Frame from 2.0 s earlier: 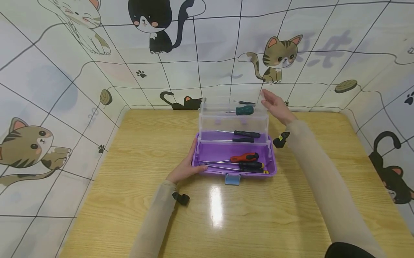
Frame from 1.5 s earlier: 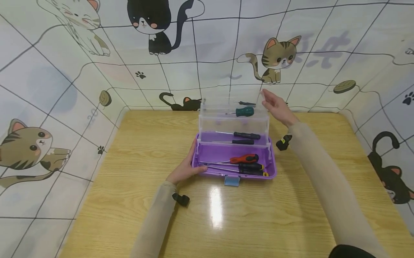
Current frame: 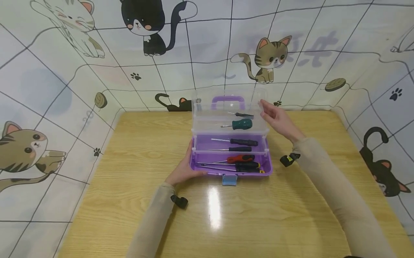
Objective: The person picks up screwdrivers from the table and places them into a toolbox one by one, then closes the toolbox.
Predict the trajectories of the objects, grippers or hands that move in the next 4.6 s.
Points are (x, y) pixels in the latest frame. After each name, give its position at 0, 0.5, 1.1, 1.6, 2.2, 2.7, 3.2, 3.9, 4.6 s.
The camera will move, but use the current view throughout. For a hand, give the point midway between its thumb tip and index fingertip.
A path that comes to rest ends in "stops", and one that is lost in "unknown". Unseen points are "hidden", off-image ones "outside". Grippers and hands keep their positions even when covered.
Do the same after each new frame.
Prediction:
left hand: (200, 155) (201, 155) (200, 156) (200, 155) (201, 155) (201, 155) (201, 156) (203, 148) (203, 139)
right hand: (263, 107) (265, 112) (266, 119) (269, 121) (271, 127) (282, 102) (272, 102) (272, 122) (267, 135)

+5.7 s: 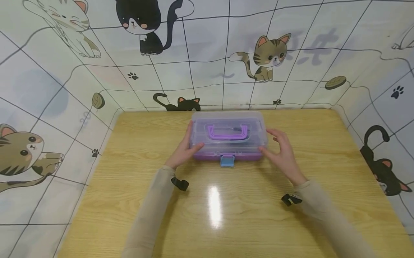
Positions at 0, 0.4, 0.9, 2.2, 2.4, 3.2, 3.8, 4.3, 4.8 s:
right hand: (266, 140) (268, 146) (253, 165) (235, 169) (236, 165) (236, 157) (236, 157) (235, 159) (235, 161)

